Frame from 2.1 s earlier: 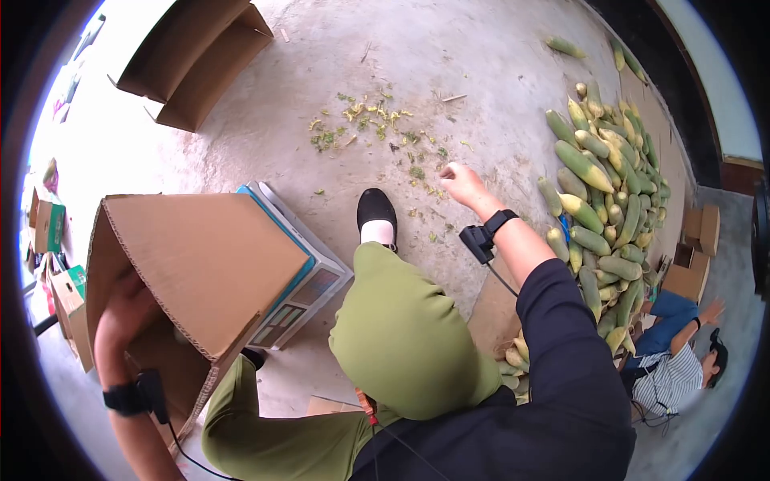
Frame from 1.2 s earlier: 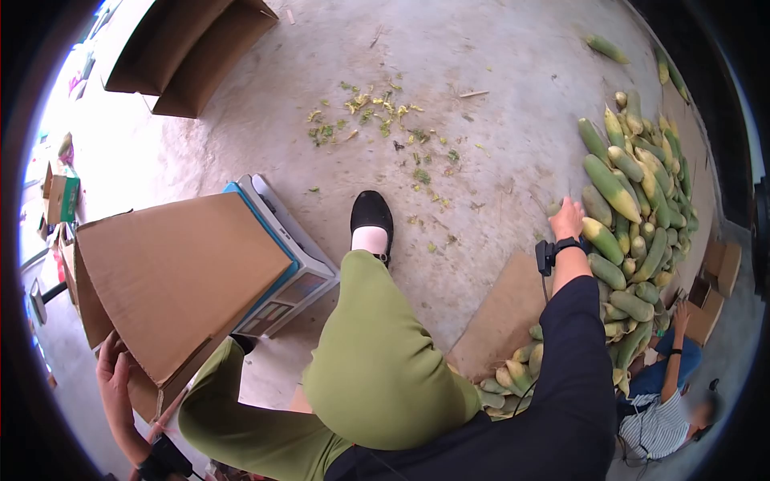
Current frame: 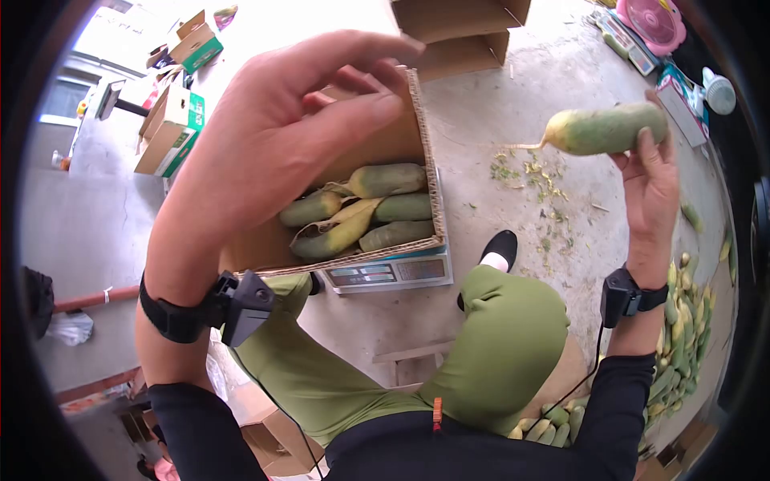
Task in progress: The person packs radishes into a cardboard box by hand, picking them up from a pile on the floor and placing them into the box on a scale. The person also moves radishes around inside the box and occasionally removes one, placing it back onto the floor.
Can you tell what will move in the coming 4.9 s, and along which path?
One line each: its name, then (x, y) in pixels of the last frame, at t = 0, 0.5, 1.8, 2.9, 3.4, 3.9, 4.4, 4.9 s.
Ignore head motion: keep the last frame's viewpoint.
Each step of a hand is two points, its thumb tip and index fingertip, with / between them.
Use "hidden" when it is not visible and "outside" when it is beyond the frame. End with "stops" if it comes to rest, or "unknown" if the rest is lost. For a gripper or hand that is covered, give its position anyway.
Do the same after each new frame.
short green radish with a thin root: (605, 129) (347, 116) (618, 308) stops
green radish with a tapered root: hidden hidden (576, 251) (571, 161) (487, 90) (457, 108) (411, 127) (304, 179)
left hand: (384, 107)/(410, 58) (284, 159)/(306, 110) (320, 168)/(320, 138) (291, 168)/(313, 119) (433, 135)/(454, 43) (435, 160)/(431, 107) (358, 181)/(368, 116) (281, 193)/(284, 174)
right hand: (648, 129)/(643, 96) (438, 52)/(427, 9) (558, 265)/(573, 249) (604, 189)/(593, 156) (570, 55)/(494, 59) (556, 89)/(539, 96) (510, 80)/(501, 105) (512, 87)/(508, 99)

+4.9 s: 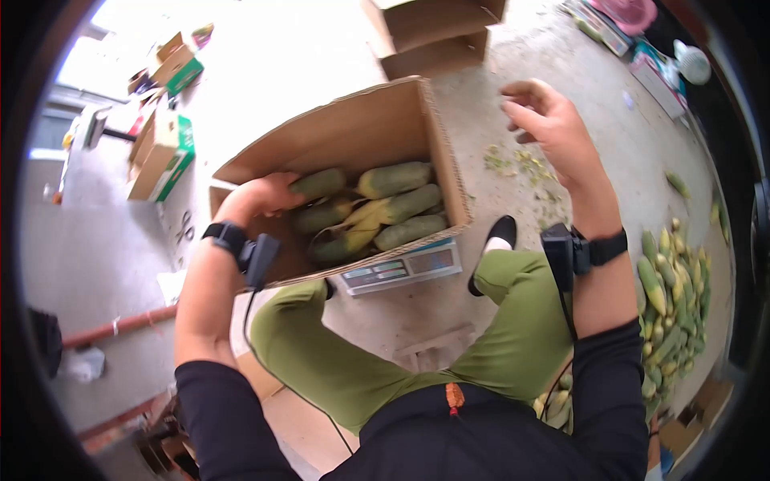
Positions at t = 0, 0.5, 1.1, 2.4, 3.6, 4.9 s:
short green radish with a thin root: (619, 270) (619, 270) (606, 249) hidden hidden (559, 347)
green radish with a tapered root: (315, 186) (336, 192) stops
curved green and yellow radish: hidden hidden hidden (624, 174) (351, 201) (343, 223)
left hand: (299, 201)/(297, 183) (291, 195)/(301, 159) (319, 214)/(328, 180) (312, 221)/(322, 178) (315, 212)/(311, 196) (320, 201)/(322, 182)
right hand: (515, 91)/(511, 101) (592, 201)/(593, 199) (571, 246)/(581, 243) (665, 209)/(659, 194) (578, 235)/(574, 231) (583, 312)/(598, 315)

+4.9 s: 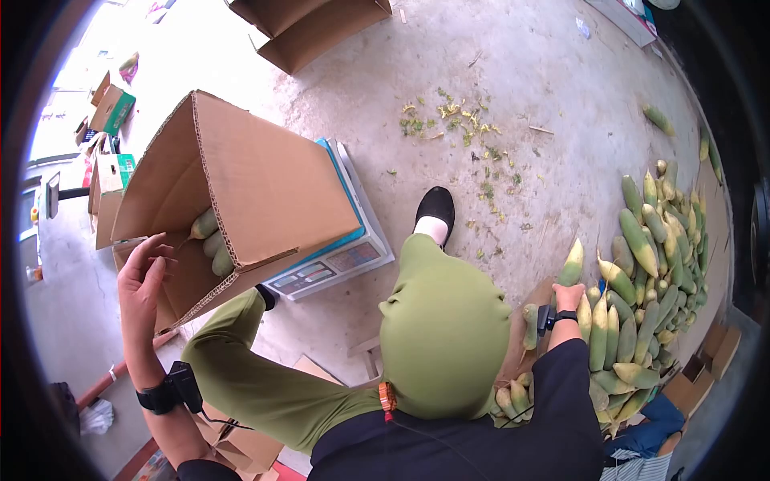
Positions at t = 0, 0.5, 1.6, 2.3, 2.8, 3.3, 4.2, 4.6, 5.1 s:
plump green radish with a pale tip: (571, 267) (567, 211) (169, 224) (256, 251) stops
large long green and yellow radish: (585, 317) (585, 317) (585, 317) (585, 317) (585, 317) (592, 331) (552, 299) (535, 301) (591, 264)
left hand: (160, 259)/(162, 236) (144, 261)/(146, 234) (153, 249)/(158, 218) (175, 241)/(190, 201) (157, 289)/(154, 261) (160, 282)/(160, 255) (165, 284)/(164, 260) (156, 286)/(156, 263) (131, 289)/(130, 262)
right hand: (555, 285)/(575, 285) (581, 228)/(567, 225) (287, 72)/(292, 61) (487, 228)/(489, 222) (572, 302)/(575, 300) (564, 351)/(584, 352) (545, 301)/(566, 297) (528, 305)/(548, 296) (603, 240)/(619, 224)

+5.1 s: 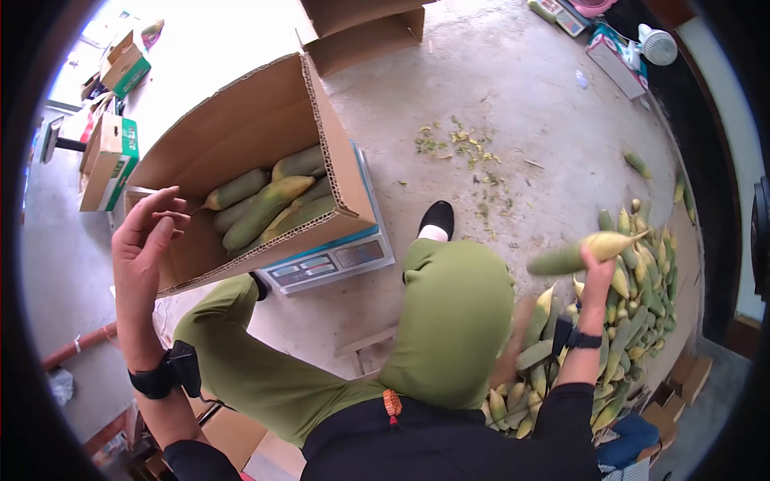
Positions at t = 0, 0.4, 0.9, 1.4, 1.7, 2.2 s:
large long green and yellow radish: (582, 254) (508, 72) (150, 150) (230, 181) (252, 181) (189, 235)
left hand: (167, 219)/(174, 190) (161, 172)/(171, 112) (158, 241)/(154, 150) (190, 227)/(206, 179) (218, 213)/(223, 181) (136, 229)/(135, 191)
right hand: (586, 247)/(599, 236) (637, 68)/(604, 41) (229, 44)/(235, 38) (493, 134)/(486, 126) (489, 194)/(487, 189) (492, 249)/(490, 245)

